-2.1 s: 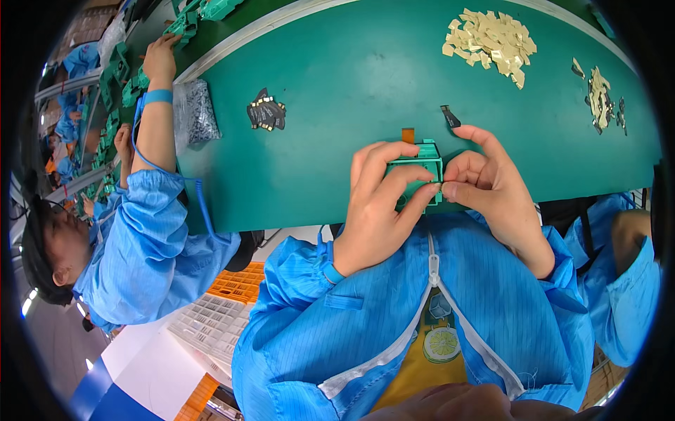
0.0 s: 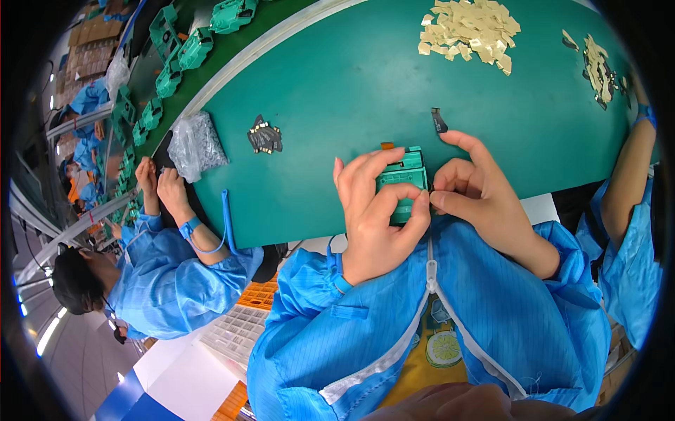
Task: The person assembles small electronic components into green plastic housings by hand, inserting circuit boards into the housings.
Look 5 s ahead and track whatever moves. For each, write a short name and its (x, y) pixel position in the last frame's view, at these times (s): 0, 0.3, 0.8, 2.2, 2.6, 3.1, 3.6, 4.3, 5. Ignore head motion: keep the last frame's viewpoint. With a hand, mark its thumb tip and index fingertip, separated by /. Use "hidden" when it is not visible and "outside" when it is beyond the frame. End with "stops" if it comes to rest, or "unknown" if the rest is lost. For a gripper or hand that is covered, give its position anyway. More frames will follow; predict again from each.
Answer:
black flexible circuit strip: (439, 121) (438, 119) (440, 121) hidden (440, 121) (441, 122) (473, 123) (474, 145) (463, 133)
left hand: (417, 199)/(413, 196) (412, 197)/(404, 180) (417, 193)/(411, 174) unknown

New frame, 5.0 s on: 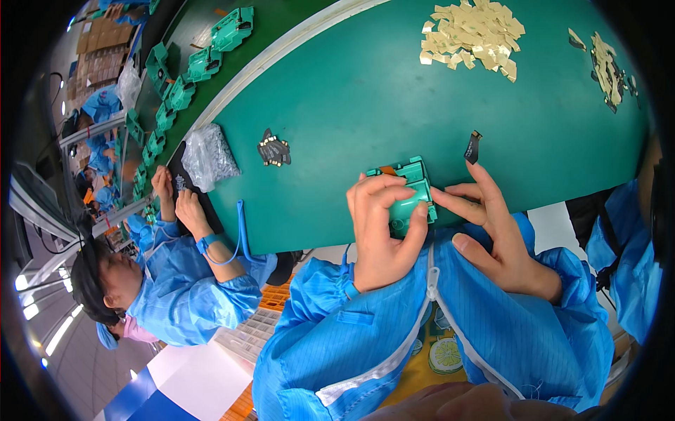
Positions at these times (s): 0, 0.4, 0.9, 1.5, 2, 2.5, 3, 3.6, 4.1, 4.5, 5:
black flexible circuit strip: (472, 147) (472, 142) (483, 191) (469, 221) (462, 211) (459, 206) (459, 206) (458, 205) (456, 199) (452, 201) (440, 206)
left hand: (420, 208)/(411, 193) (424, 207)/(407, 191) (395, 210)/(367, 191) (398, 215)/(369, 193) (431, 218)/(409, 182) (431, 216)/(411, 179) (432, 214)/(410, 179) (433, 214)/(412, 179) (432, 215)/(410, 181) (428, 213)/(406, 180) (426, 218)/(405, 180)
right hand: (456, 241)/(468, 162) (455, 239)/(468, 154) (492, 203)/(498, 183) (472, 226)/(486, 223) (460, 218)/(473, 213) (457, 213)/(470, 207) (456, 211)/(468, 206) (455, 209)/(468, 206) (457, 206)/(470, 205) (455, 202)/(469, 200) (447, 204)/(461, 203)

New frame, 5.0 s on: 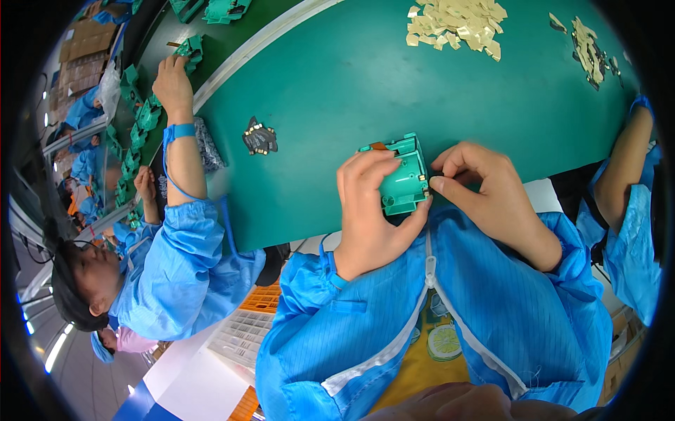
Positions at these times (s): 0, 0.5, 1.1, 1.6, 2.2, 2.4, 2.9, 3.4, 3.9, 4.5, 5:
green plastic housing: (400, 175) (388, 184) (387, 183) (385, 182) (393, 164) (379, 167) (383, 170) (392, 168) (394, 173) (386, 170) (372, 151)
left hand: (417, 199)/(394, 157) (410, 217)/(370, 176) (409, 216)/(368, 176) (403, 215)/(360, 176) (415, 207)/(348, 150) (403, 199)/(338, 166) (401, 195)/(347, 180) (405, 192)/(357, 176) (407, 196)/(356, 177) (404, 197)/(343, 156) (407, 181)/(341, 141)
right hand: (438, 182)/(452, 180) (417, 201)/(432, 200) (413, 200)/(428, 198) (413, 196)/(428, 174) (436, 197)/(447, 157) (438, 200)/(434, 154) (437, 171)/(433, 162) (435, 193)/(434, 158) (435, 198)/(437, 159) (422, 194)/(425, 156) (421, 162)/(418, 115)

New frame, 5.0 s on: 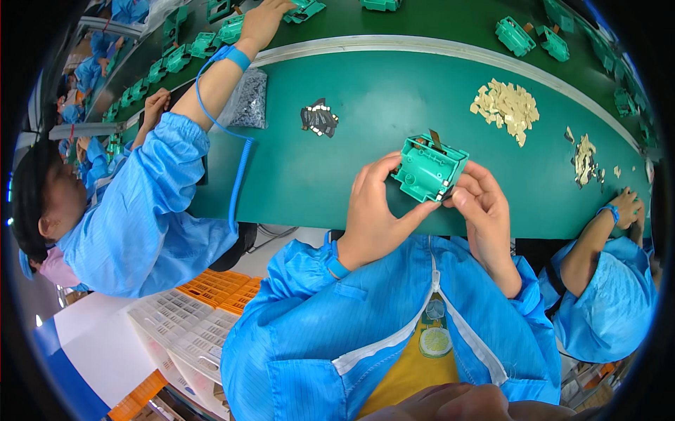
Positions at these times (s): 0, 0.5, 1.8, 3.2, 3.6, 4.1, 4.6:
green plastic housing: (429, 169) (436, 5) outside stops
black flexible circuit strip: hidden hidden (347, 105) (505, 106) (510, 113) (506, 108) (506, 114)
left hand: (429, 208)/(398, 154) (430, 187)/(416, 149) (434, 188)/(428, 157) (501, 105)/(500, 105) (506, 112)/(504, 112) (501, 112)/(496, 102) (499, 114)/(499, 107)
right hand: (453, 194)/(458, 161) (451, 13)/(456, 13) (347, 95)/(344, 94) (500, 121)/(503, 108) (511, 122)/(514, 120) (519, 116)/(512, 115) (510, 119)/(505, 115)

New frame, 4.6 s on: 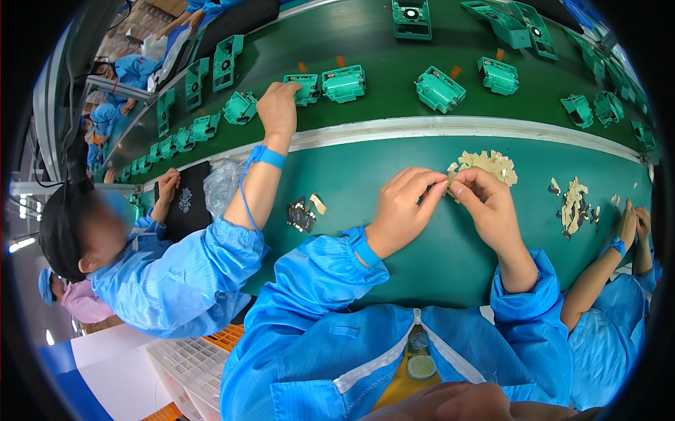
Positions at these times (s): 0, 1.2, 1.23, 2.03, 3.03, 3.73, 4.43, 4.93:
black flexible circuit strip: (450, 183) (473, 170) (473, 170) (476, 178) (484, 183) (522, 157) (513, 183) (539, 157)
small pale backing paper scrap: hidden (453, 208) (453, 208) (453, 208) (453, 208) (453, 208) (463, 207) (470, 206)
left hand: (441, 186)/(440, 179) (460, 176)/(460, 164) (461, 175)/(461, 161) (468, 186)/(469, 181) (476, 188)/(480, 183) (473, 172)/(476, 168) (487, 195)/(507, 191) (485, 209)/(481, 197)
right hand: (455, 187)/(452, 183) (485, 170)/(481, 161) (484, 172)/(480, 162) (480, 184)/(482, 179) (490, 187)/(491, 182) (518, 163)/(519, 165) (513, 178)/(519, 197) (548, 158)/(545, 168)

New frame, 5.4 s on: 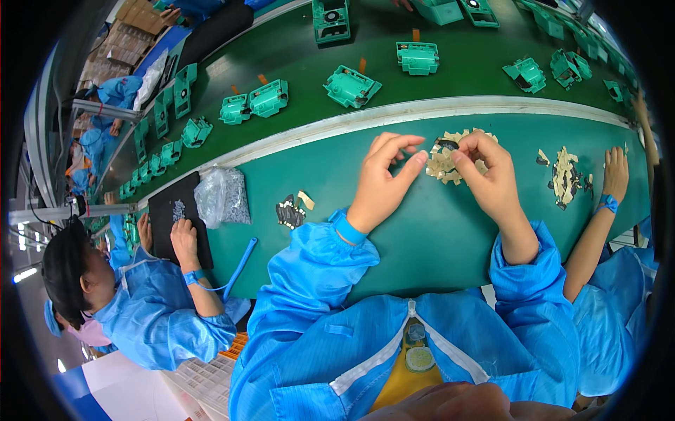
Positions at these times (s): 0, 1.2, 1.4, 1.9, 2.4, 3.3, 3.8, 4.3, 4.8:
black flexible circuit strip: (448, 144) (447, 154) (453, 154) (486, 127) (485, 131) (479, 115) (472, 98) hidden hidden
left hand: (421, 158)/(420, 149) (438, 162)/(436, 156) (442, 161)/(441, 152) (490, 337)/(505, 341) (471, 367)/(463, 366) (390, 267)/(397, 268) (374, 239)/(364, 254) (390, 240)/(377, 252) (404, 234)/(393, 234)
right hand: (457, 151)/(460, 153) (455, 162)/(461, 161) (461, 161)/(467, 160) (490, 130)/(490, 130) (489, 135)/(488, 136) (487, 117)/(487, 122) (479, 100)/(480, 103) (493, 92)/(492, 93) (549, 121)/(562, 115)

